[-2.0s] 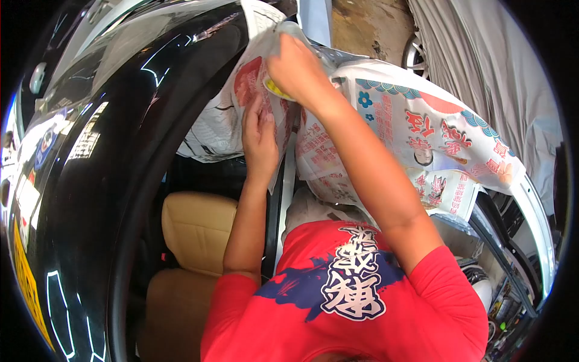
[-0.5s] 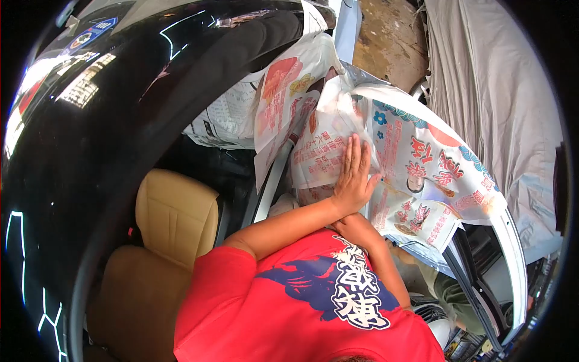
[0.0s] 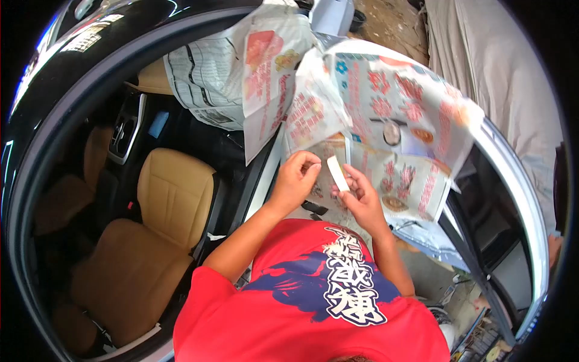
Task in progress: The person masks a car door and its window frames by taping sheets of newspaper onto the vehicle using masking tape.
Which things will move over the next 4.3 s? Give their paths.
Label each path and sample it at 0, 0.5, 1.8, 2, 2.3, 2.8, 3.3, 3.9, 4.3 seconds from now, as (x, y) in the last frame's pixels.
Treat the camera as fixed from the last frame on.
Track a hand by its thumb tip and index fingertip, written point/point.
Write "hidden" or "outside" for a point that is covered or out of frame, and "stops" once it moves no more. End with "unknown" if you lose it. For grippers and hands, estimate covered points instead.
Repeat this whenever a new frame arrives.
masking tape roll: (337, 174) (349, 224) (335, 196) (352, 196) (345, 215) (358, 220) (343, 218) (342, 216) (342, 224)
short strip of masking tape: hidden hidden (324, 206) (259, 130) hidden hidden hidden hidden hidden
left hand: (317, 167)/(317, 164) (333, 230)/(333, 226) (323, 206)/(317, 205) (251, 130)/(248, 132) (245, 92)/(241, 95) (240, 90)/(234, 93) (236, 89)/(225, 102) (346, 126)/(341, 108) (363, 155)/(350, 128)
right hand: (342, 193)/(342, 169) (345, 243)/(345, 232) (336, 212)/(335, 198) (353, 204)/(353, 189) (346, 226)/(345, 216) (353, 231)/(352, 224) (347, 226)/(345, 215) (343, 222)/(342, 207) (342, 230)/(340, 218)

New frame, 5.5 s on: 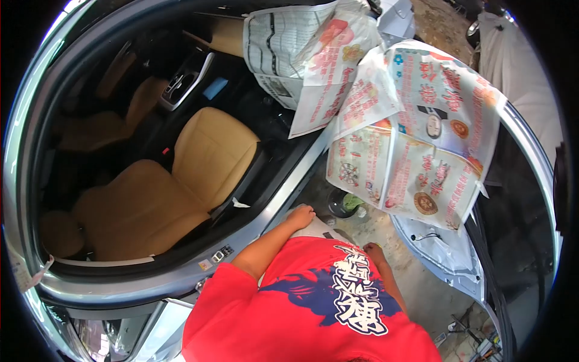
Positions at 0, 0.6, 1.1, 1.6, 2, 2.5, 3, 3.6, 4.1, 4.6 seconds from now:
masking tape roll: hidden hidden (334, 189) outside outside outside outside (404, 48) (358, 223) (359, 254)
folded newspaper with blue headline: hidden hidden hidden hidden outside outside outside (388, 151) (304, 174) (339, 235)
left hand: (313, 213)/(312, 211) (272, 199)/(270, 200) (296, 219)/(295, 218) (250, 198)/(249, 201) (251, 192)/(252, 197) (258, 148)/(258, 154) (253, 187)/(252, 187) (264, 184)/(276, 143) (292, 172)/(301, 167) (336, 261)/(338, 246)
right hand: (365, 250)/(362, 248) (351, 233)/(352, 234) (327, 201)/(320, 201) outside outside outside outside (298, 187)/(295, 177) (321, 225)/(335, 208) (336, 265)/(341, 248)

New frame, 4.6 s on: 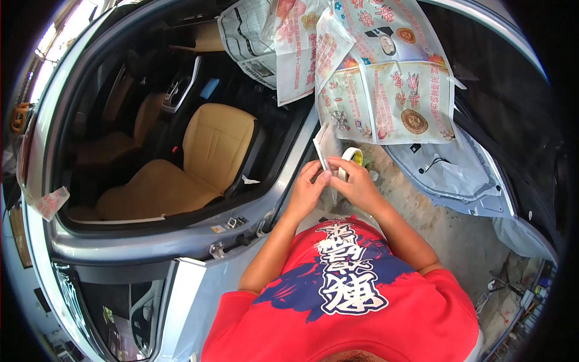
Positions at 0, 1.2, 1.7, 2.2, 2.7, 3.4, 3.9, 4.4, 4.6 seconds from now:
masking tape roll: (350, 162) hidden hidden hidden (348, 166) (378, 180) (407, 179) (401, 198) (398, 193)
folded newspaper with blue headline: (327, 152) (346, 162) (343, 117) (358, 153) (312, 138) (337, 156) (359, 180) (378, 194) (369, 187)
folded black-and-white newspaper: hidden (303, 169) (191, 143) (184, 160) stops
left hand: (328, 173)/(329, 162) (289, 178)/(292, 175) (185, 159)/(188, 157) (303, 117)/(316, 97) (315, 162)/(316, 157) (352, 192)/(352, 174) (270, 89)/(278, 102) (213, 9)/(213, 7) (204, 13)/(204, 12)
right hand: (330, 177)/(331, 161) (355, 177)/(352, 177) (400, 157)/(397, 125) (444, 143)/(419, 108) (332, 184)/(333, 170) (358, 201)/(361, 174) (395, 197)/(389, 184) (387, 199)/(385, 195) (383, 193)/(382, 188)

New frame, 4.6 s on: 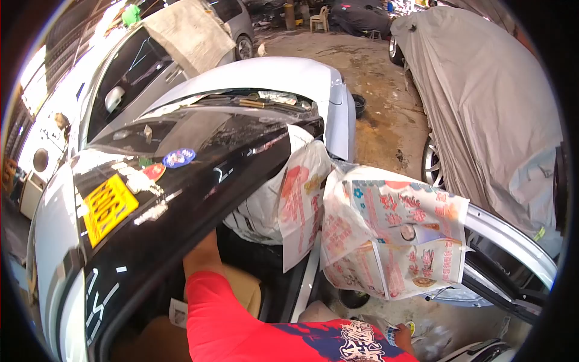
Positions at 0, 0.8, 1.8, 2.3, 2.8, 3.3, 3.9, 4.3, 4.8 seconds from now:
masking tape roll: (410, 328) (404, 310) (396, 329) (392, 333) (394, 335) (393, 336) (395, 335) (396, 333) hidden
folded newspaper with blue headline: (384, 329) (371, 314) (376, 345) (372, 349) (370, 350) (371, 351) (372, 350) (372, 347) hidden
left hand: (189, 168)/(188, 165) (176, 217)/(174, 210) outside outside outside outside outside outside outside
right hand: (397, 332)/(395, 328) (393, 319)/(390, 314) (390, 341)/(385, 340) (387, 344)/(382, 343) (388, 346)/(383, 344) (387, 348)/(382, 345) (388, 346)/(383, 344) (389, 344)/(385, 342) (390, 341)/(387, 339)

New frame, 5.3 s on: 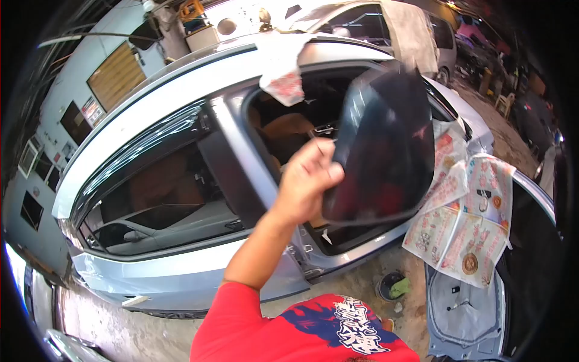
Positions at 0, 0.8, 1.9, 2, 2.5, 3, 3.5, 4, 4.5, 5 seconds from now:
masking tape roll: hidden hidden hidden hidden (365, 329) (373, 336) (404, 336) (383, 307) (373, 304) (414, 319)
folded newspaper with blue headline: hidden hidden hidden hidden (347, 318) (352, 319) (385, 307) (357, 280) (366, 277) (381, 291)
glossy black plastic cover: (382, 147) (117, 94) (111, 101) (111, 101) (111, 101) hidden hidden hidden hidden hidden
left hand: (334, 168)/(338, 153) (107, 91)/(106, 89) (111, 100)/(112, 106) (117, 113)/(113, 116) (111, 130)/(115, 129) (321, 290)/(322, 285) (336, 311)/(344, 305) (357, 300)/(361, 292) (354, 293)/(356, 290) (335, 275)/(364, 274)
right hand: (378, 323)/(379, 320) (352, 331)/(350, 328) (351, 331)/(351, 328) (352, 330)/(352, 328) (353, 327)/(353, 324) (363, 331)/(365, 329) (395, 327)/(392, 328) (365, 301)/(368, 302) (350, 302)/(358, 296) (399, 315)/(404, 309)

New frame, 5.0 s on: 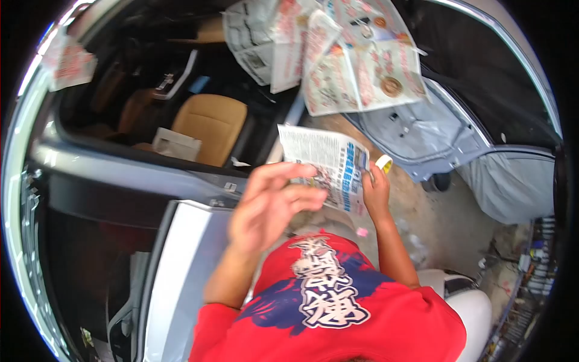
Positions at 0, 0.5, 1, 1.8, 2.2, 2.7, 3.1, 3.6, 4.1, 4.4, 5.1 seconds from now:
masking tape roll: (384, 165) (431, 184) (411, 158) (317, 97) (285, 105) (257, 114) (278, 127) (281, 122) (311, 112) hidden hidden
folded newspaper with blue headline: (327, 165) (383, 174) (379, 152) (293, 119) (221, 107) (211, 122) stops
folded black-and-white newspaper: (176, 145) (176, 145) (176, 145) (176, 145) (176, 144) (175, 155) (179, 145) (162, 117) (268, 76) (317, 87) (296, 82)
left hand: (258, 194)/(291, 162) (397, 173)/(433, 180) (452, 162)/(460, 145) (259, 98)/(265, 102) (185, 146)/(186, 153) (186, 161)/(190, 170) (186, 153)/(187, 158) (154, 123)/(149, 129) (261, 104)/(253, 101) (298, 138)/(276, 135) (274, 104)/(275, 103)
right hand: (367, 172)/(366, 163) (416, 187)/(418, 183) (399, 175)/(396, 170) (310, 110)/(306, 107) (242, 85)/(241, 87) (245, 121)/(249, 115) (270, 136)/(269, 129) (274, 133)/(270, 126) (317, 90)/(297, 101) (339, 94)/(330, 95) (313, 89)/(311, 93)

